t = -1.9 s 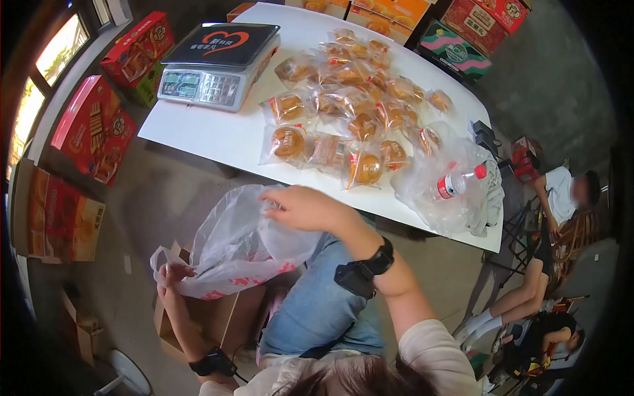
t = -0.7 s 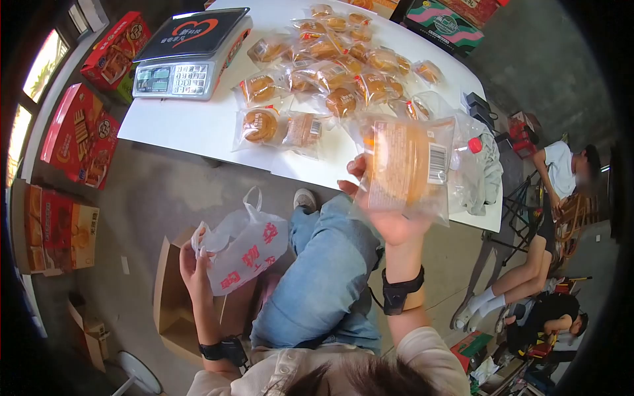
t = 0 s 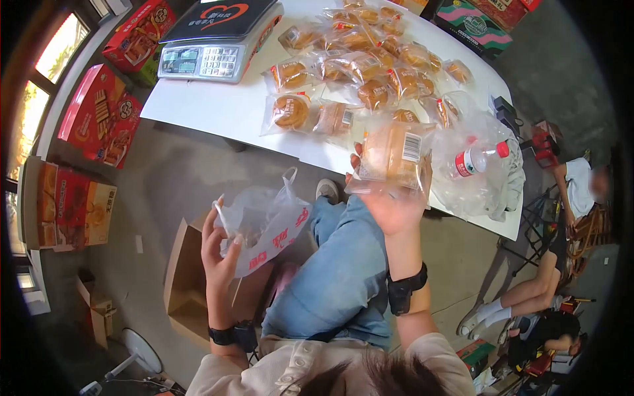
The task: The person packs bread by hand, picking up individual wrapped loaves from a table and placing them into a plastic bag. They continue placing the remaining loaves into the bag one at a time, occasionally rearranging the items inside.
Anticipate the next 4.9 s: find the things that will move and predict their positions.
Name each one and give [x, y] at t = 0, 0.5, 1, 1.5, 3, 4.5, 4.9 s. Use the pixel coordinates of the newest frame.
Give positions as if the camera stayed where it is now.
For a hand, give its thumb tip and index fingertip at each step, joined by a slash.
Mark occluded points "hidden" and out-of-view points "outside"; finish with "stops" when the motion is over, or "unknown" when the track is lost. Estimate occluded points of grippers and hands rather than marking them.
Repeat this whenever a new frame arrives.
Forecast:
translucent plastic bag with red print: [260, 228] [237, 206] [200, 151] [193, 121] [473, 128] [428, 122] [428, 132]
wrapped bread bun: [404, 167] [375, 170] [223, 152] [217, 85] hidden [441, 126] [441, 126]
wrapped bread bun: [404, 118] [404, 118] [404, 118] [404, 118] [404, 118] [463, 132] [413, 139]
left hand: [237, 241]/[234, 241] [187, 220]/[168, 213] [173, 226]/[159, 203] unknown

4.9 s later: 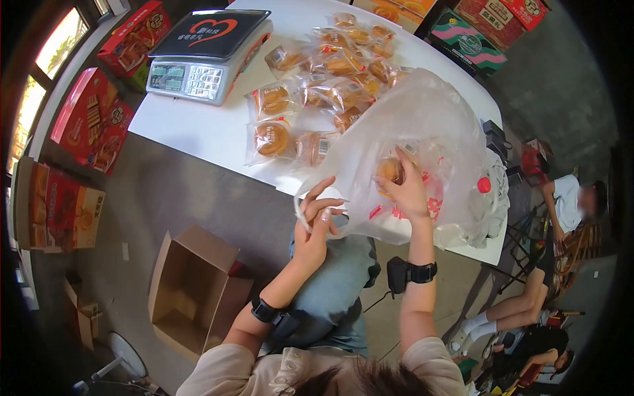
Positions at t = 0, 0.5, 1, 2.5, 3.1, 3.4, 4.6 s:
wrapped bread bun: [313, 148] [313, 148] [308, 147] [366, 204] [414, 211] [413, 195] [534, 237]
left hand: [323, 211]/[339, 205] [325, 209]/[337, 201] [269, 226]/[258, 205] unknown
right hand: [379, 179]/[396, 150] [379, 175]/[393, 152] [306, 171]/[306, 128] [389, 204]/[372, 184] [400, 233]/[437, 197] [400, 215]/[436, 186] [535, 270]/[547, 207]

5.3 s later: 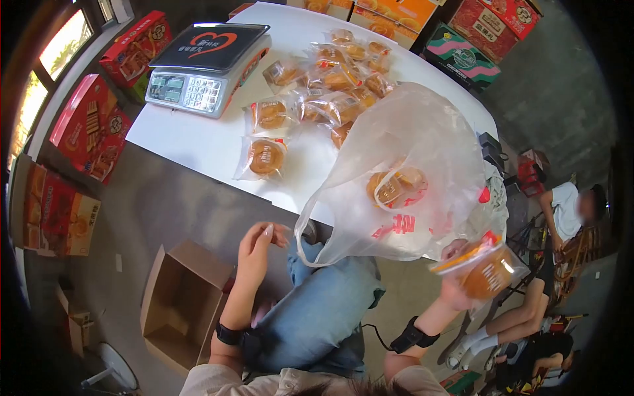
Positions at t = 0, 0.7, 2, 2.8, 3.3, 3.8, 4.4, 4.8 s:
translucent plastic bag with red print: [401, 176] [401, 176] [401, 176] [406, 174] [424, 179] [432, 180] [422, 183] [409, 183]
wrapped bread bun: [485, 271] [367, 206] hidden [403, 192] stops
wrapped bread bun: [266, 156] [266, 157] [341, 237] [392, 263] [423, 160] [406, 175] stops
left hand: [270, 228]/[282, 230] [251, 181]/[237, 182] [286, 240]/[279, 248] [335, 257]/[319, 242] [342, 303]/[357, 292] [337, 300]/[350, 298] [341, 298]/[353, 289] [333, 259]/[340, 255]
right hand: [497, 282]/[489, 242] [371, 219]/[379, 186] [403, 244]/[384, 199] [412, 239]/[395, 226] [424, 205]/[437, 191] [496, 213]/[518, 192] [429, 222]/[432, 213] [484, 234]/[481, 247]

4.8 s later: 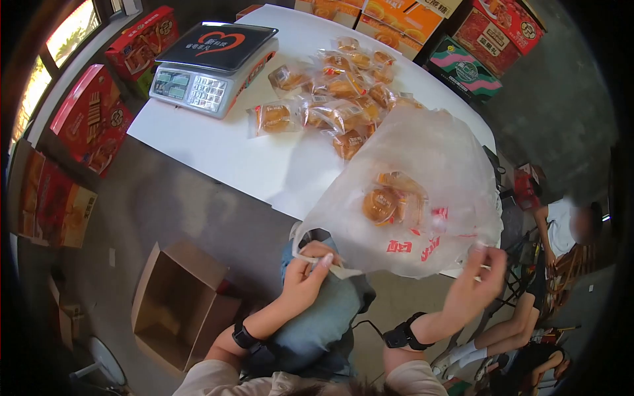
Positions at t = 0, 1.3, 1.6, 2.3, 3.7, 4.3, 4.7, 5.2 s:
translucent plastic bag with red print: [408, 193] [429, 202] [420, 202] [416, 201] [416, 223] [410, 222] [411, 217] [403, 212]
wrapped bread bun: [342, 116] [361, 175] [373, 218] [388, 221] hidden hidden hidden hidden
left hand: [331, 264]/[338, 261] [312, 249]/[315, 238] [310, 250]/[315, 242] [311, 251]/[316, 238] [312, 254]/[322, 237] [314, 254]/[321, 234] [309, 256]/[316, 236] [338, 295]/[359, 289]
right hand: [478, 245]/[475, 258] [397, 179]/[371, 158] [396, 228]/[394, 195] [400, 239]/[408, 203] [472, 240]/[478, 238] [467, 241]/[491, 233] [447, 231]/[476, 203] [403, 192]/[412, 172]

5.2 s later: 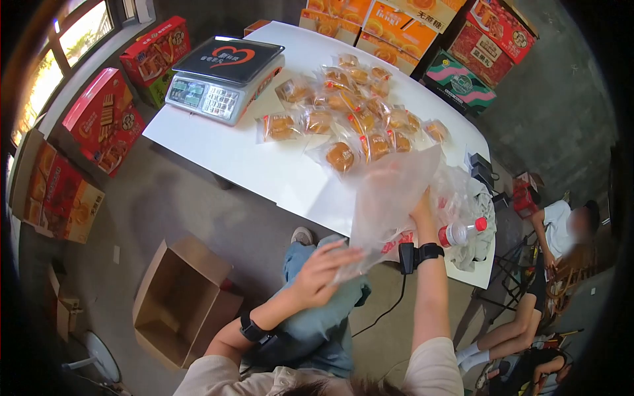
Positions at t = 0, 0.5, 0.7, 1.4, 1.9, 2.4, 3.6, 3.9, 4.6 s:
translucent plastic bag with red print: [394, 206] [390, 204] [379, 202] [368, 213] [392, 206] [394, 207] [398, 209] [394, 205] [389, 200]
wrapped bread bun: [340, 156] [340, 156] [340, 156] [370, 162] [432, 230] [449, 258] [433, 283] [363, 233] [379, 217]
left hand: [336, 272]/[354, 267] [327, 258]/[341, 241] [324, 246]/[332, 226] [312, 242]/[321, 226] [312, 246]/[324, 231] [314, 248]/[324, 228] [316, 250]/[324, 227] [309, 250]/[316, 224] [308, 249]/[313, 222]
right hand: [396, 192]/[404, 174] [423, 178]/[427, 166] [377, 146]/[378, 136] [397, 160]/[373, 146] [457, 240]/[433, 210] [474, 265]/[458, 235] [456, 304]/[441, 258] [374, 252]/[367, 216] [379, 237]/[387, 203]

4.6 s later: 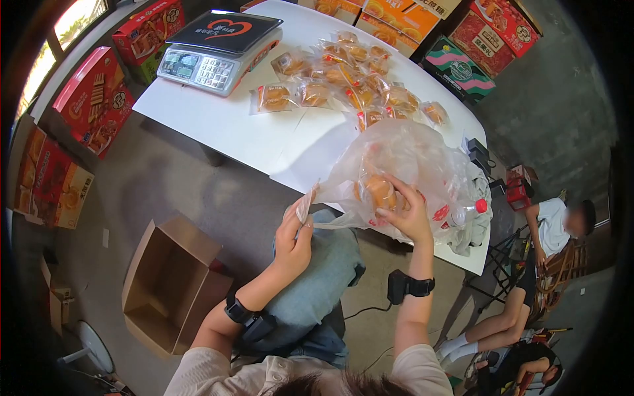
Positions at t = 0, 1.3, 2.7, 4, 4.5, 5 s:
translucent plastic bag with red print: [391, 173] [397, 173] [392, 171] [403, 183] stops
wrapped bread bun: [369, 120] [369, 120] [353, 126] [376, 236] [350, 240] [350, 244]
left hand: [303, 223]/[309, 194] [319, 231]/[331, 204] [319, 219]/[321, 195] [369, 265]/[348, 224] [330, 242]/[327, 229] [309, 228]/[312, 221]
right hand: [379, 213]/[387, 178] [408, 184]/[417, 164] [345, 139]/[362, 112] [356, 264]/[410, 224] [391, 249]/[401, 215] [362, 260]/[376, 227]

